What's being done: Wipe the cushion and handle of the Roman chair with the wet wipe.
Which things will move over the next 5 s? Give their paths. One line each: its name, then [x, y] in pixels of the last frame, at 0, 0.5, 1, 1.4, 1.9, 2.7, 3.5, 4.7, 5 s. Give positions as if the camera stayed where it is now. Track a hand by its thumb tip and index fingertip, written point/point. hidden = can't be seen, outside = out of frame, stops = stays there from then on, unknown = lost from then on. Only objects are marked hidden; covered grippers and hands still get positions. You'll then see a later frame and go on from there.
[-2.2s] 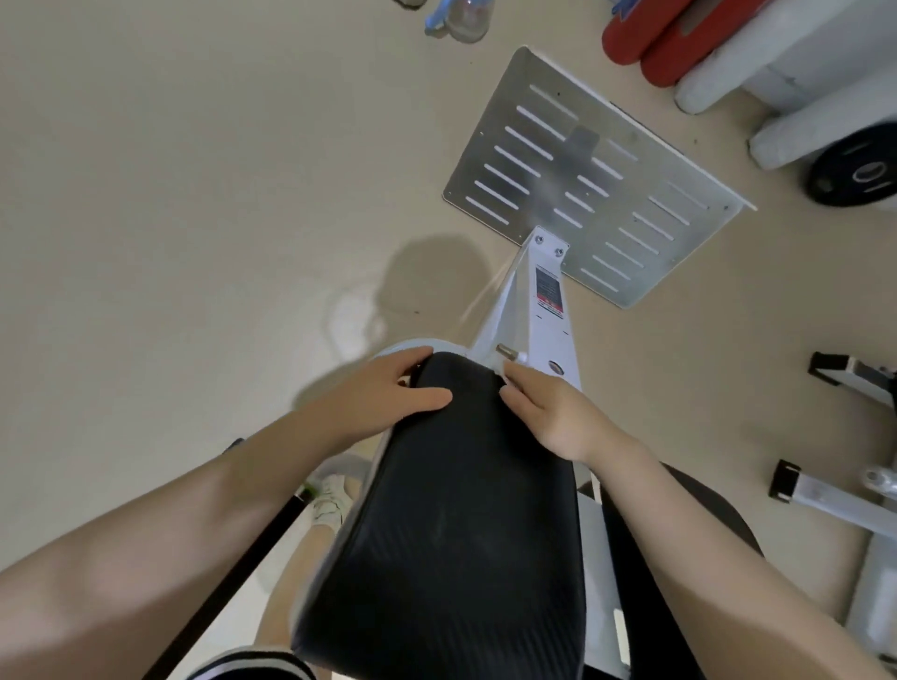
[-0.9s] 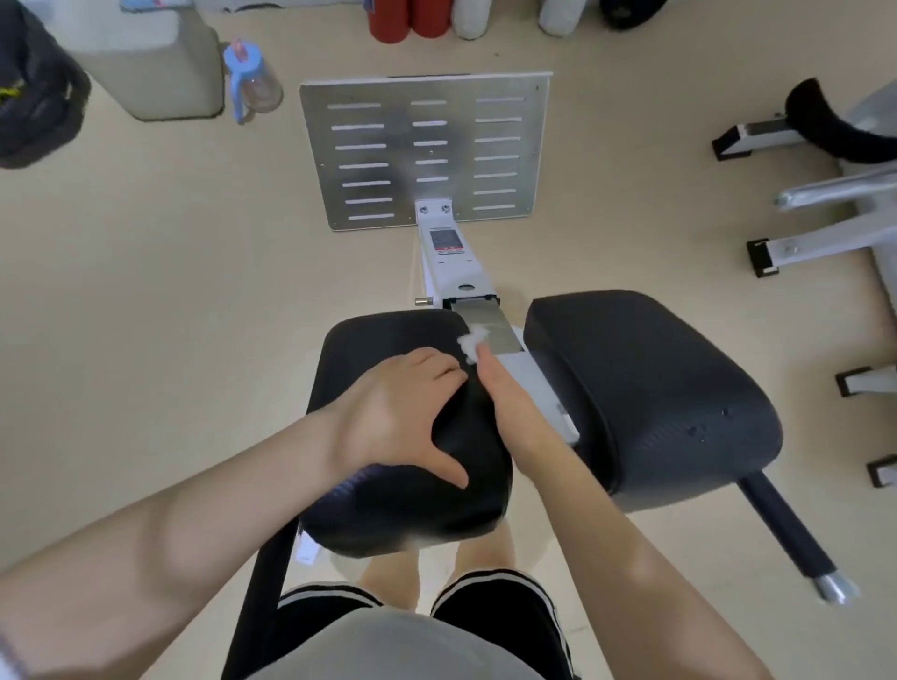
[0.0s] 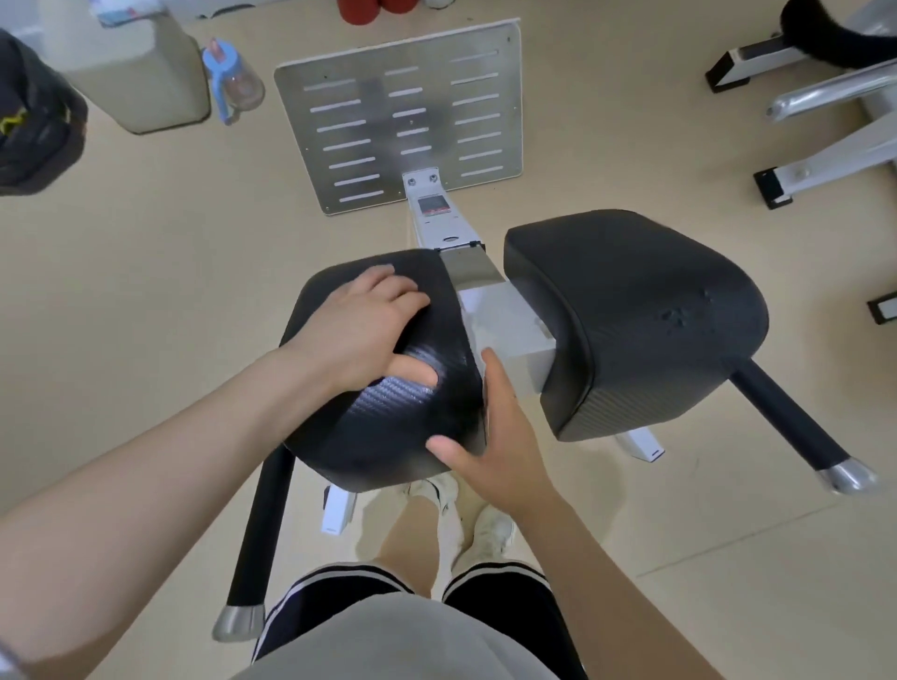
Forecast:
white wet wipe: [480, 354] [495, 377] [488, 399] [473, 464] [356, 528] [303, 487] [227, 540] [229, 456] [213, 571]
left hand: [439, 378]/[430, 287] [412, 444]/[415, 378] [407, 461]/[420, 395] [381, 498]/[331, 444] [291, 529]/[293, 479] [197, 575]/[206, 536] [189, 557]/[235, 551] [176, 575]/[231, 574] [163, 577]/[200, 577]
right hand: [423, 434]/[476, 341] [430, 453]/[490, 376] [455, 462]/[487, 395] [457, 473]/[456, 451] [373, 522]/[350, 517] [353, 516]/[350, 511] [254, 545]/[241, 542] [260, 476]/[243, 455] [241, 571]/[226, 573]

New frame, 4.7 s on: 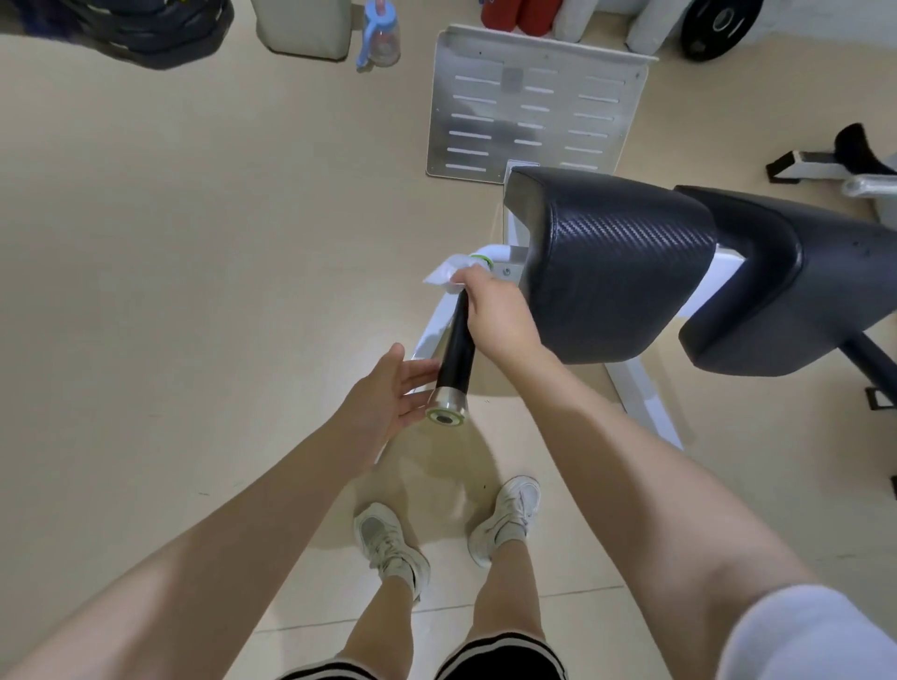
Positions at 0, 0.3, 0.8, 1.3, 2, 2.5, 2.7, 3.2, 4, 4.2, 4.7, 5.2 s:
white wet wipe: [451, 271] [427, 358] [481, 315] [533, 404] outside outside outside [716, 157] [700, 176] [709, 176] [727, 182] [749, 179]
left hand: [403, 348]/[444, 365] [383, 350]/[418, 358] [442, 382]/[457, 362] [435, 370]/[450, 349] [865, 364]/[874, 356] [844, 197]/[843, 196] [789, 167]/[780, 170] [738, 197]/[720, 197] [731, 201]/[698, 198] [731, 201]/[703, 197] [739, 195]/[717, 188] [729, 191]/[727, 200]
right hand: [480, 293]/[456, 278] [459, 362]/[435, 366] [494, 341]/[473, 327] [560, 400]/[525, 398] outside outside outside/[890, 169] [741, 159]/[704, 152] [717, 184]/[695, 195] [727, 184]/[702, 194] [739, 192]/[706, 198] [761, 188]/[725, 193]

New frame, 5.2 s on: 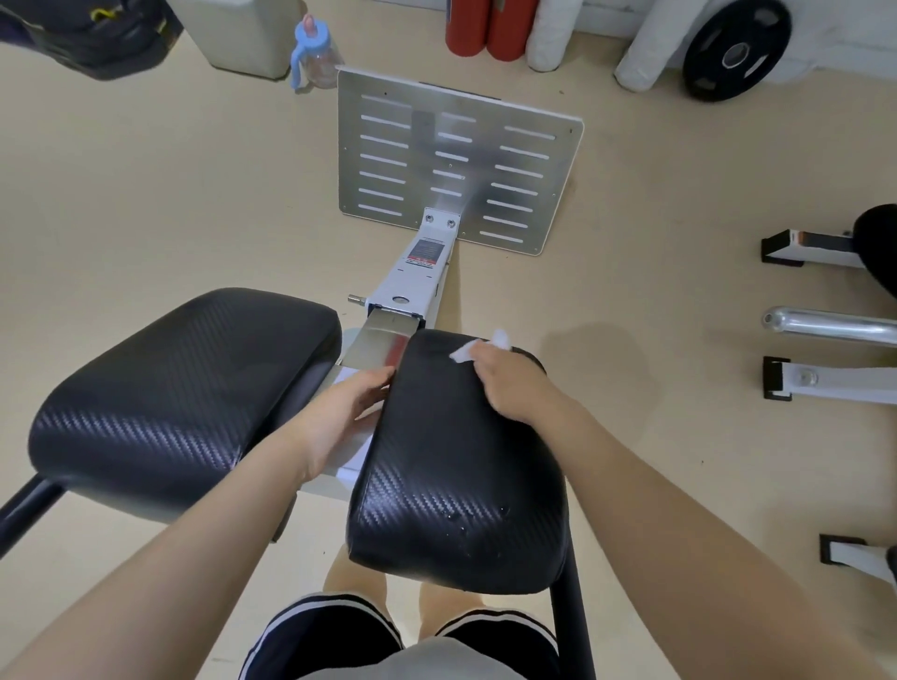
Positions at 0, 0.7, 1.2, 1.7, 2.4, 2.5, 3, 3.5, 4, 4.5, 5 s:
white wet wipe: [479, 346] [435, 336] [432, 370] [465, 425] [520, 437] [522, 444] [537, 407] [538, 401] [401, 410] [478, 455] [521, 477]
left hand: [397, 376]/[414, 379] [372, 352]/[407, 370] [381, 357]/[403, 368] [414, 394]/[416, 368] [438, 418]/[418, 369] [440, 418]/[425, 371] [435, 415]/[419, 373] [410, 400]/[417, 392] [333, 398]/[393, 419] [319, 414]/[380, 435] [313, 444]/[381, 445]
right hand: [482, 364]/[452, 356] [433, 348]/[413, 359] [419, 414]/[415, 374] [468, 484]/[450, 418] [540, 510]/[502, 432] [540, 514]/[507, 436] [534, 448]/[513, 414] [516, 409]/[489, 402] [339, 448]/[377, 421] [405, 478]/[451, 454] [467, 511]/[510, 465]

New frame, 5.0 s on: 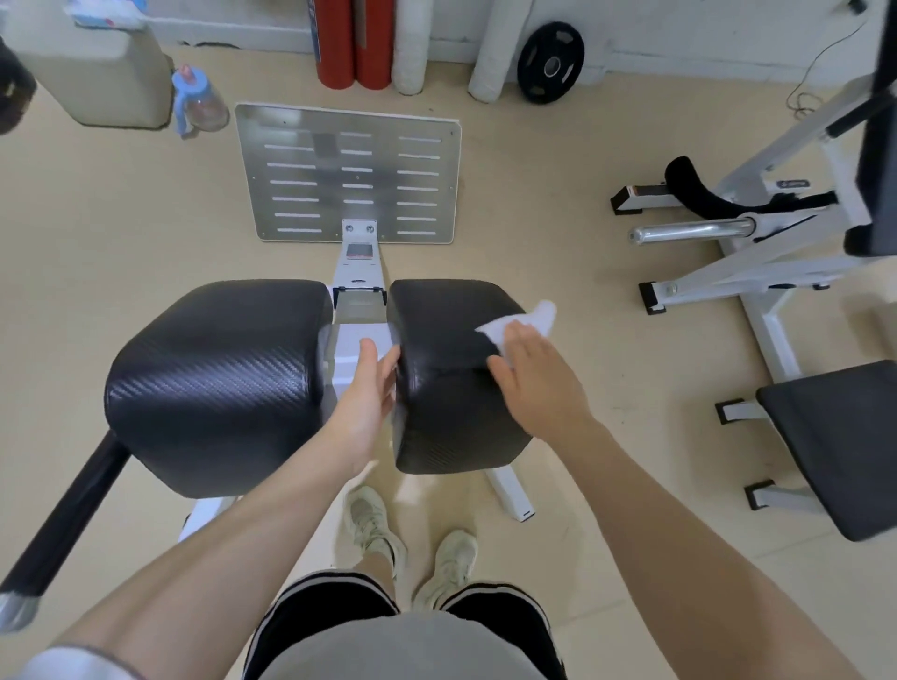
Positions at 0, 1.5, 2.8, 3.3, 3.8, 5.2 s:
white wet wipe: [517, 325] [520, 350] [483, 412] [503, 441] [521, 418] [423, 454]
left hand: [367, 336]/[406, 346] [377, 391]/[417, 375] [409, 433]/[407, 399] [421, 440]/[394, 408] [426, 438]/[397, 403] [384, 447]/[398, 416]
right hand: [490, 354]/[505, 331] [497, 399]/[509, 355] [448, 448]/[465, 409] [479, 477]/[493, 438] [487, 460]/[513, 416] [398, 483]/[413, 451]

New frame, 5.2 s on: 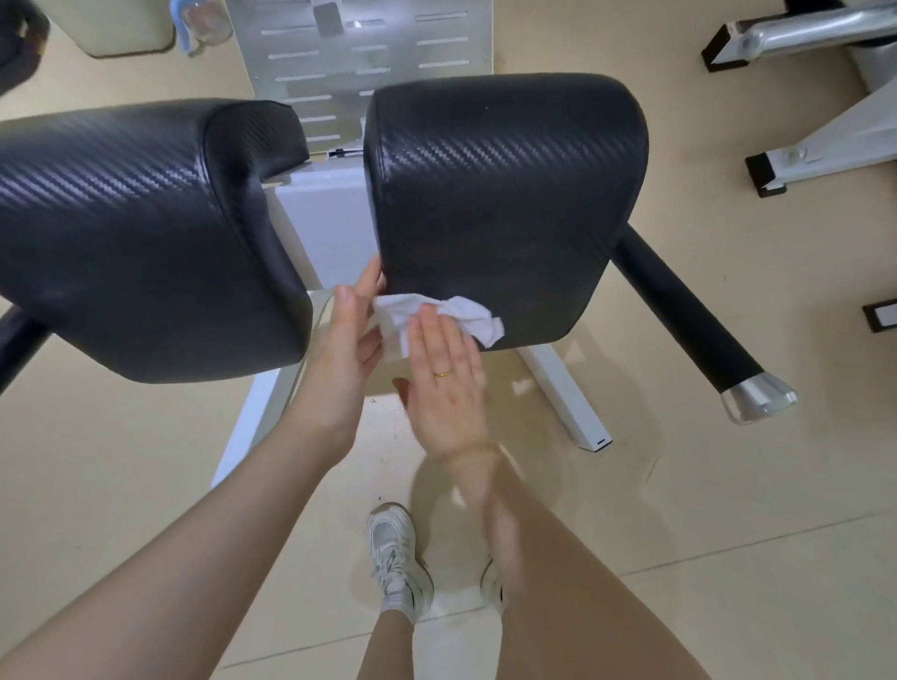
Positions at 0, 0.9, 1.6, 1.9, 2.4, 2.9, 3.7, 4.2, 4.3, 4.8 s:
white wet wipe: [437, 318] [438, 150] [332, 82] [326, 85] [338, 68] [412, 88] [474, 84] [565, 61] [591, 63] [635, 59]
left hand: [351, 271]/[386, 247] [300, 180]/[374, 161] [378, 186]/[368, 154] [396, 174]/[370, 165] [385, 85]/[366, 127] [398, 63]/[387, 115] [420, 85]/[392, 83] [422, 60]/[394, 47] [422, 60]/[403, 84] [421, 120]/[398, 100]
right hand: [406, 362]/[419, 309] [452, 254]/[427, 164] [338, 130]/[368, 165] [330, 111]/[365, 157] [348, 66]/[369, 140] [389, 80]/[417, 96] [455, 85]/[446, 95] [566, 82]/[554, 100] [578, 77]/[587, 131] [626, 105]/[669, 99]

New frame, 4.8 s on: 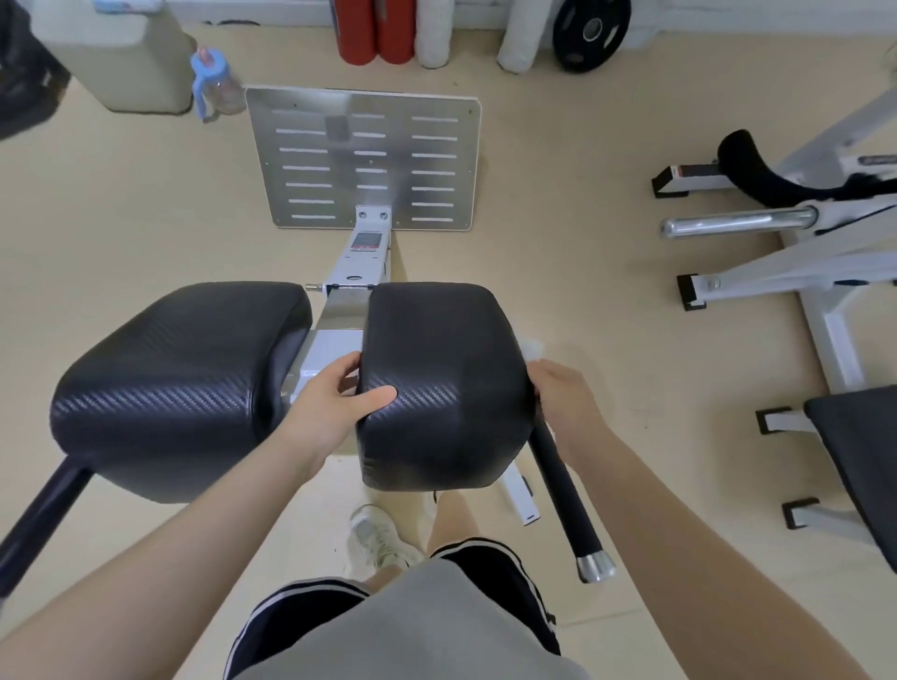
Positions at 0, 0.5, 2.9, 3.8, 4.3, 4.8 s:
white wet wipe: [533, 352] [541, 384] [383, 498] [356, 458] [424, 544] [617, 473]
left hand: [393, 387]/[381, 352] [379, 404]/[362, 378] [333, 487]/[358, 441] [251, 512]/[278, 493] [340, 534]/[370, 523] [544, 507]/[552, 492]
right hand: [527, 374]/[547, 388] [532, 401]/[511, 414] [367, 495]/[371, 503] [378, 492]/[378, 487] [449, 537]/[436, 519] [623, 464]/[626, 447]

